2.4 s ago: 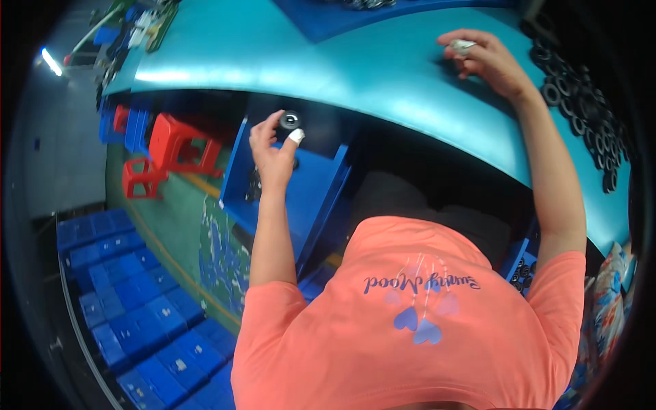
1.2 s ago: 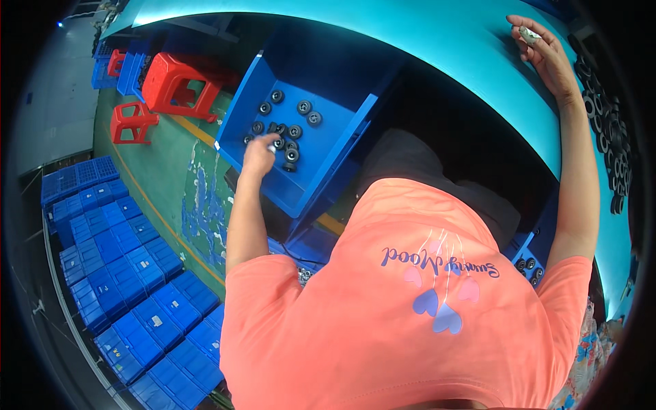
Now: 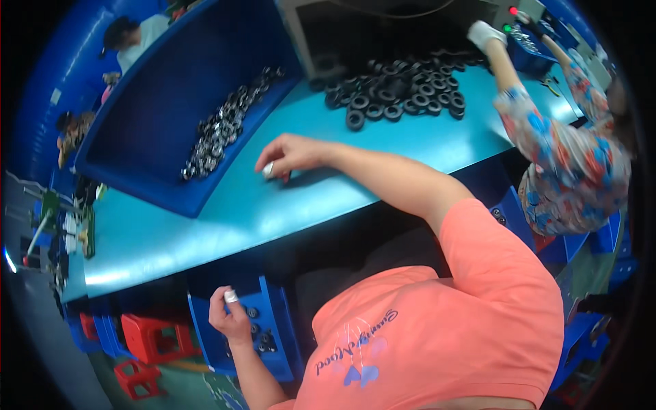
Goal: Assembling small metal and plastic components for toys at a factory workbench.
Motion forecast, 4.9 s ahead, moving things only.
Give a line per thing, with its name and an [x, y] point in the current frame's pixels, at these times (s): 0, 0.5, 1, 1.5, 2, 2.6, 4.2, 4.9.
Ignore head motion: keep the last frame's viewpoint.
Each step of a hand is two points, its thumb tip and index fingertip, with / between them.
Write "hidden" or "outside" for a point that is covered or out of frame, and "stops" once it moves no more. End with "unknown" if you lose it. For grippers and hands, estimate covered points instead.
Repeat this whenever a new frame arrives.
left hand: [227, 293]/[225, 289] [329, 134]/[322, 143] [340, 142]/[332, 148] [342, 144]/[336, 146] [340, 142]/[335, 143] [340, 143]/[336, 143] [240, 141]/[254, 123] [243, 141]/[258, 124]
right hand: [267, 176]/[259, 174] [343, 64]/[349, 57] [322, 19]/[333, 12] [312, 25]/[319, 17] [324, 39]/[324, 33] [314, 32]/[315, 27] [328, 122]/[317, 124] [328, 131]/[320, 133]

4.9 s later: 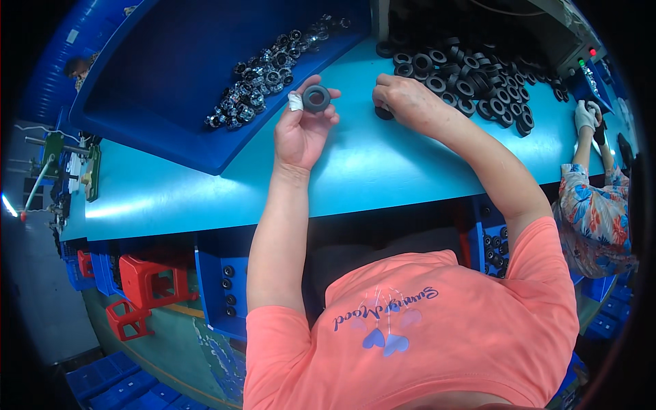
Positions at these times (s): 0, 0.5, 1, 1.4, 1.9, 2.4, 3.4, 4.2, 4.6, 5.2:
black rubber toy tire: [316, 98] [318, 99] [315, 98] [316, 95] [330, 105] [329, 104] [324, 99] [337, 101] [331, 106] [331, 105]
chrome wheel hub: hidden hidden hidden hidden [354, 78] [348, 95] [345, 97] [343, 101] [335, 107] [333, 105]
left hand: [295, 95]/[315, 79] [295, 95]/[317, 81] [296, 95]/[316, 82] [318, 96]/[318, 80] [351, 107]/[331, 92] [348, 108]/[327, 91] [330, 106]/[324, 87] [336, 111]/[341, 92] [336, 106]/[339, 96] [336, 105]/[337, 91]
right hand: [392, 104]/[383, 103] [354, 102]/[347, 95] [323, 53]/[312, 35] [322, 51]/[317, 39] [355, 76]/[344, 71] [358, 90]/[345, 84] [356, 100]/[349, 90] [351, 114]/[353, 101] [351, 110]/[346, 90] [346, 107]/[340, 101]

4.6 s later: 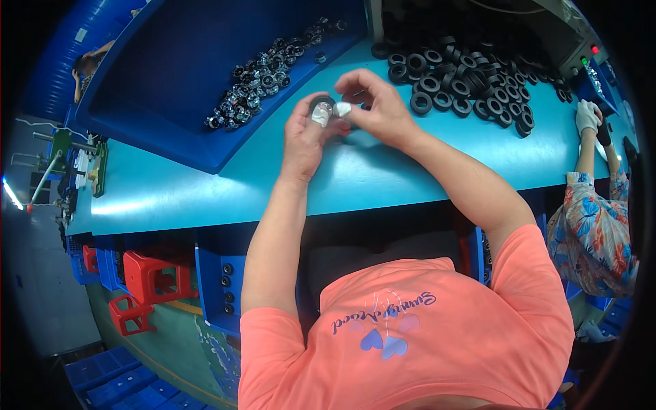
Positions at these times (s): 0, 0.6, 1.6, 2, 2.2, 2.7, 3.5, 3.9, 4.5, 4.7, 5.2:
black rubber toy tire: [322, 107] [322, 106] [331, 107] [332, 111] [329, 115] [333, 106] [335, 108] [316, 107] hidden hidden hidden
black rubber toy tire: [367, 108] [367, 108] [367, 108] [367, 108] [367, 108] [367, 108] [367, 108] [367, 108] [340, 125] [327, 133] [321, 114]
left hand: [325, 107]/[330, 97] [326, 106]/[329, 92] [345, 119]/[335, 91] [325, 108]/[335, 96] [319, 107]/[331, 100] [343, 117]/[334, 89] [345, 120]/[336, 93] [326, 125]/[311, 98] [248, 228]/[239, 204] [312, 140]/[310, 119] [325, 121]/[319, 98]
right hand: [340, 111]/[337, 91] [336, 108]/[332, 102] [339, 107]/[336, 102] [341, 115]/[338, 113] [338, 117]/[335, 116] [343, 98]/[335, 90] [348, 109]/[340, 101] [353, 86]/[350, 81] [352, 136]/[331, 101] [340, 143]/[321, 99] [332, 131]/[322, 90]

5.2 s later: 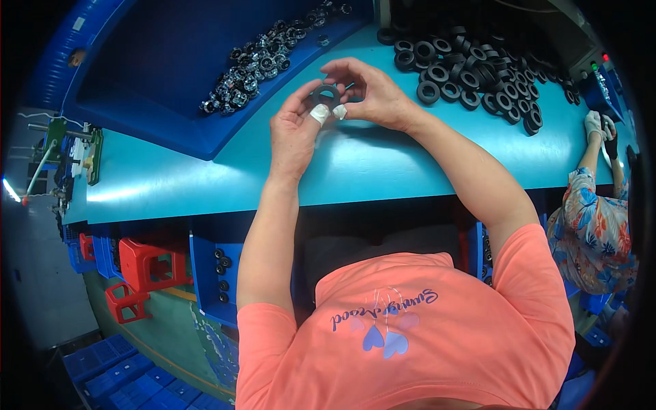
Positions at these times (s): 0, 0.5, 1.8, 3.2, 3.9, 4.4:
chrome wheel hub: hidden hidden [337, 77] [339, 77] [327, 99] [322, 106]
right hand: [334, 116]/[324, 73] [333, 114]/[322, 73] [341, 92]/[332, 67] [349, 78]/[336, 70] [335, 110]/[330, 91] [333, 114]/[323, 95]

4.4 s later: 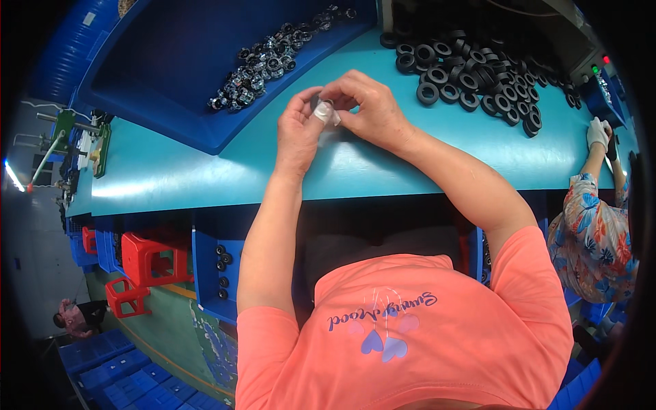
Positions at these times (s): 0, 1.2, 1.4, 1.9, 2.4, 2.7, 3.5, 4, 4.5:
black rubber toy tire: [319, 105] [321, 105] [323, 103] [329, 106] [326, 107] [321, 108] [242, 200] hidden hidden
chrome wheel hub: [325, 105] [323, 107] [325, 104] [329, 106] [328, 107] [322, 108] [244, 200] hidden hidden
black rubber toy tire: [406, 63] [406, 63] [406, 63] [406, 63] [406, 63] [406, 63] [398, 60] [339, 89] [329, 84]
left hand: [327, 105]/[325, 90] [317, 102]/[324, 90] [327, 107]/[325, 88] [342, 119]/[329, 88] [343, 119]/[332, 90] [344, 121]/[328, 92] [262, 203]/[240, 184] [285, 145]/[279, 126] [339, 95]/[325, 71]
right hand: [335, 113]/[326, 95] [335, 108]/[328, 99] [334, 104]/[328, 99] [332, 107]/[331, 105] [334, 106]/[331, 106] [344, 93]/[338, 90] [399, 68]/[391, 41] [343, 106]/[332, 50] [338, 101]/[332, 56]

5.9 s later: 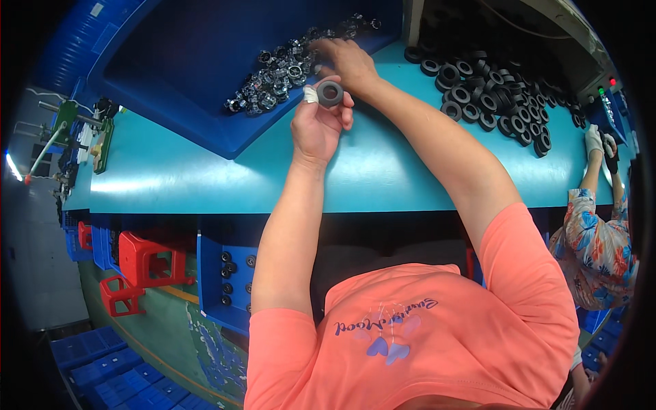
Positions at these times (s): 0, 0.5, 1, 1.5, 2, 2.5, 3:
black rubber toy tire: [329, 93] [330, 93] [333, 94] [344, 97] [350, 98] [343, 96] [346, 101]
chrome wheel hub: hidden hidden [366, 74] [351, 93] [353, 96] [347, 99] [348, 101]
left hand: [313, 95]/[337, 80] [309, 90]/[337, 80] [307, 86]/[336, 80] [325, 90]/[348, 82] [338, 92]/[352, 83] [331, 93]/[342, 80] [343, 100]/[348, 89]
right hand: [322, 70]/[318, 52] [326, 66]/[324, 51] [364, 86]/[361, 66] [350, 105]/[355, 85] [361, 106]/[358, 89] [360, 106]/[354, 93] [358, 101]/[351, 90]

